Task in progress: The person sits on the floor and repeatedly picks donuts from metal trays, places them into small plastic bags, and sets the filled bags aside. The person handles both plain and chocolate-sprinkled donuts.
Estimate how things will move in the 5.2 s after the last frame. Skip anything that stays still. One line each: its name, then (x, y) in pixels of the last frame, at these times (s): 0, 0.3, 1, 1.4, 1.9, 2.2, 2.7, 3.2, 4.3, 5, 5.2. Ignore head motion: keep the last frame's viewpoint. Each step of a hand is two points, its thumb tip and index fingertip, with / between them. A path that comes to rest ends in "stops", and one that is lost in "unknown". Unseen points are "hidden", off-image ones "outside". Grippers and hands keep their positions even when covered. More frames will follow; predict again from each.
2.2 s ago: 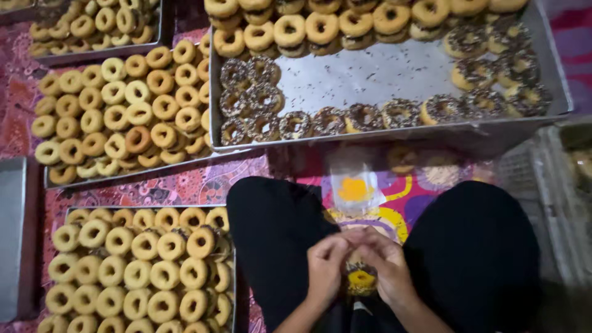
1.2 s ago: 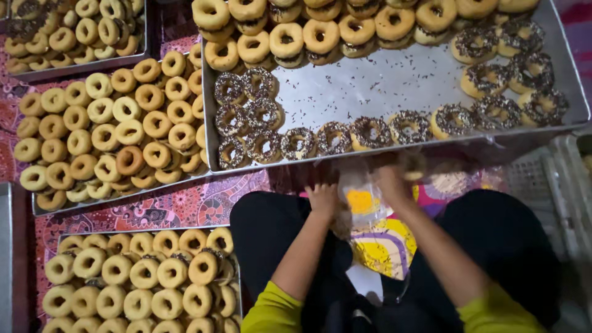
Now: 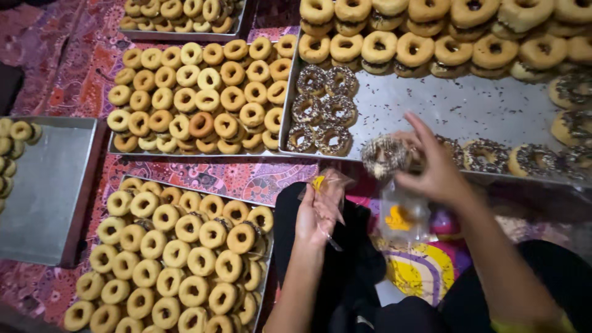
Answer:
bagged donut: (477, 200) (477, 200) (477, 200) (477, 200) (477, 200) (477, 200) (477, 200) (494, 198) outside hidden hidden
chocolate-sprinkled donut: (384, 157) (402, 220) (435, 231) (445, 263) outside (427, 314) (335, 248) (474, 208) outside hidden hidden
clear bag with yellow logo: (328, 192) (379, 211) (416, 217) (440, 254) outside (423, 312) (332, 249) (471, 208) outside hidden hidden
left hand: (310, 183)/(330, 173) (361, 195)/(371, 188) (405, 204)/(410, 191) (422, 228)/(429, 222) (443, 320)/(450, 320) (421, 262)/(438, 263) (326, 258)/(325, 248) (457, 198)/(455, 195) (438, 181)/(435, 173) (371, 207)/(367, 195) (378, 223)/(373, 198)
right hand: (393, 180)/(401, 118) (403, 237)/(451, 189) (436, 242)/(483, 203) (463, 235)/(458, 223) (515, 284)/(508, 235) (424, 290)/(417, 277) (353, 248)/(353, 242) (486, 200)/(476, 201) outside (555, 231)/(559, 218) (410, 204)/(405, 192)

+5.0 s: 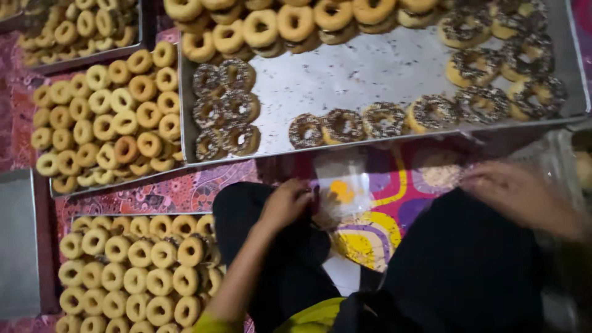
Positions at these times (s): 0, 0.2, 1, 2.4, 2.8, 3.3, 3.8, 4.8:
chocolate-sprinkled donut: (474, 68) (474, 68) (474, 68) (474, 68) (474, 68) (474, 68) (474, 68) (363, 213)
clear bag with yellow logo: hidden hidden (339, 208) (330, 199) (330, 213) (339, 237) (321, 208) (333, 204)
left hand: (306, 199)/(302, 188) (327, 208)/(319, 185) (339, 209)/(326, 179) (331, 178)/(323, 166) (324, 190)/(325, 184) (333, 190)/(339, 186) (295, 192)/(317, 185) (333, 202)/(329, 179)
right hand: (470, 185)/(474, 170) (344, 186)/(339, 175) (323, 185)/(330, 175) (332, 186)/(333, 177) (339, 194)/(336, 184) (367, 203)/(342, 207) (377, 220)/(384, 193) (356, 241)/(408, 195)

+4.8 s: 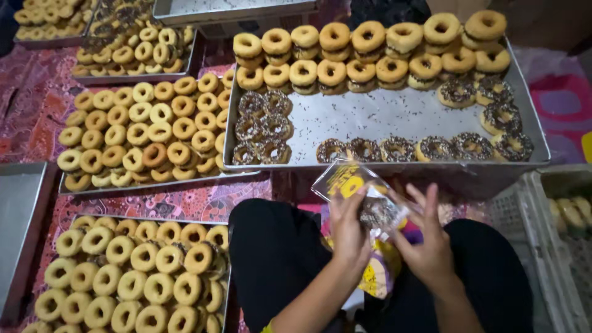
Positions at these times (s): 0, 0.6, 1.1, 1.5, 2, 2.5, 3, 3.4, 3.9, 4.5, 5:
chocolate-sprinkled donut: (377, 212) (376, 249) (342, 248) (320, 246) (321, 231) (396, 197) stops
clear bag with yellow logo: (359, 196) (374, 243) (341, 245) (319, 246) (320, 232) (396, 197) stops
left hand: (362, 193)/(355, 177) (369, 224)/(378, 221) (375, 296)/(383, 292) (297, 242)/(299, 244) (300, 251)/(294, 236) (337, 235)/(326, 202) (333, 229)/(327, 208) (322, 218)/(320, 213) (323, 212)/(323, 207) (324, 210)/(317, 210) (343, 230)/(333, 211)
right hand: (382, 222)/(431, 175) (401, 231)/(393, 216) (388, 292)/(376, 247) (338, 230)/(331, 232) (330, 234)/(331, 224) (331, 204)/(331, 199) (333, 218)/(346, 206) (330, 219)/(346, 208) (347, 209)/(350, 208) (363, 211)/(371, 208) (336, 204)/(339, 196)

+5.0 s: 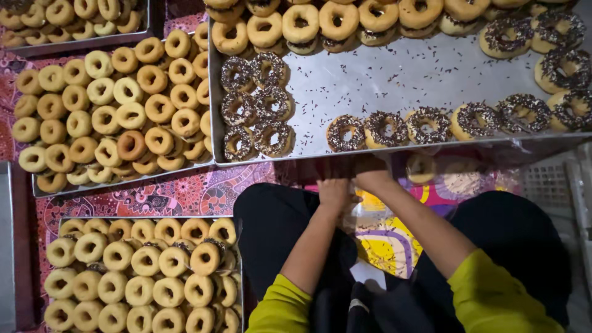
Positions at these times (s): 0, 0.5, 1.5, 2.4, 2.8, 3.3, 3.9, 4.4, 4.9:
chocolate-sprinkled donut: (564, 70) (564, 70) (564, 70) (564, 70) (564, 70) (579, 47) (429, 225) (408, 235) outside
chocolate-sprinkled donut: (524, 115) (524, 115) (524, 115) (524, 115) (544, 111) (516, 96) stops
clear bag with yellow logo: hidden hidden (374, 194) (355, 205) (319, 203) (340, 191) (414, 240) (422, 271) outside
left hand: (362, 202)/(349, 180) (355, 195)/(344, 177) (344, 180)/(338, 180) (329, 183)/(348, 181) (305, 196)/(316, 186) (323, 187)/(337, 177) (377, 195)/(390, 185) (399, 228)/(386, 203) (417, 303)/(424, 292)
right hand: (354, 176)/(356, 166) (356, 187)/(371, 182) (392, 175)/(398, 177) (400, 242)/(387, 215) (586, 113)/outside (558, 68)/outside (415, 248)/(485, 218) (437, 255)/(449, 245) (467, 265)/(461, 256)

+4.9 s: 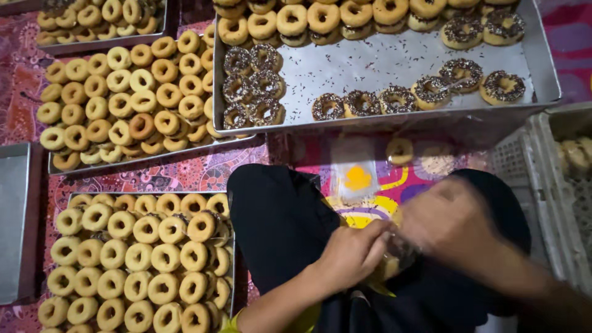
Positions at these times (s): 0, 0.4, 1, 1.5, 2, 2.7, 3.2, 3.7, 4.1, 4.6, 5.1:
chocolate-sprinkled donut: (390, 257) (370, 240) (280, 219) (400, 165) (401, 152) stops
chocolate-sprinkled donut: (328, 107) (328, 107) (328, 107) (328, 107) (328, 107) (327, 110) (348, 183) (369, 195) (393, 259) (363, 259) (290, 216)
clear bag with yellow logo: (392, 254) (368, 238) (277, 216) (400, 164) (401, 152) stops
clear bag with yellow logo: hidden hidden hidden hidden (357, 192) (293, 168) (335, 171) (368, 195) (392, 259) (363, 261) (290, 217)
left hand: (381, 234)/(387, 229) (358, 237)/(379, 224) (271, 238)/(269, 237) (342, 191)/(333, 174) (344, 189)/(332, 172) (274, 163)/(296, 155) (328, 165)/(331, 153) (360, 185)/(355, 173) (379, 234)/(386, 230) (342, 209)/(359, 207) (283, 226)/(280, 223)
right hand: (422, 205)/(417, 196) (367, 260)/(360, 240) (302, 221)/(303, 222) (397, 166)/(409, 167) (342, 177)/(346, 176) (342, 135)/(323, 87) (356, 206)/(394, 151) (394, 196)/(391, 180) (416, 226)/(412, 214) (364, 241)/(359, 236) (309, 211)/(309, 209)

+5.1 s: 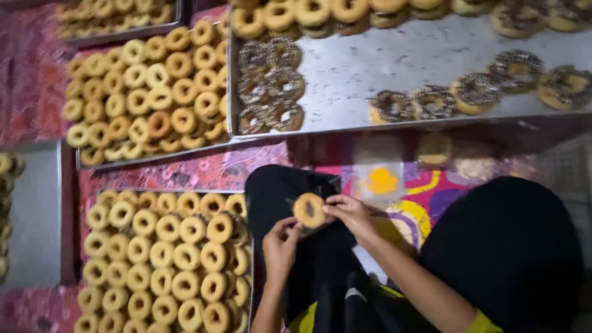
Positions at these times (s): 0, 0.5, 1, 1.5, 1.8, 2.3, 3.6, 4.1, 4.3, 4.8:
chocolate-sprinkled donut: (433, 155) (549, 189) outside hidden hidden hidden hidden hidden hidden hidden
chocolate-sprinkled donut: (433, 146) (543, 184) outside hidden hidden hidden hidden hidden hidden hidden
chocolate-sprinkled donut: (310, 210) (446, 169) outside hidden hidden hidden hidden hidden hidden hidden
chocolate-sprinkled donut: (515, 71) (515, 71) (515, 71) (515, 71) (515, 71) (515, 71) (444, 209) (424, 210) (421, 241) hidden
clear bag with yellow logo: (433, 146) (543, 184) outside hidden hidden hidden hidden hidden hidden hidden
clear bag with yellow logo: (310, 210) (455, 167) outside hidden hidden hidden hidden hidden hidden hidden
clear bag with yellow logo: hidden hidden (395, 175) (395, 175) (389, 186) (375, 176) (426, 194) (426, 212) (426, 240) hidden
left hand: (302, 220)/(300, 215) (432, 178)/(431, 164) (399, 199)/(395, 169) (370, 182)/(361, 163) (377, 193)/(364, 164) (357, 162)/(375, 161) (424, 192)/(427, 173) (414, 198)/(412, 187) (416, 217)/(429, 215) (427, 296)/(437, 290)
right hand: (331, 205)/(331, 201) (459, 178)/(466, 165) outside (479, 198)/(478, 185) (371, 167)/(372, 161) (412, 199)/(412, 182) (438, 246)/(525, 204) (460, 217)/(461, 207) (463, 229)/(455, 216) (432, 280)/(416, 245)

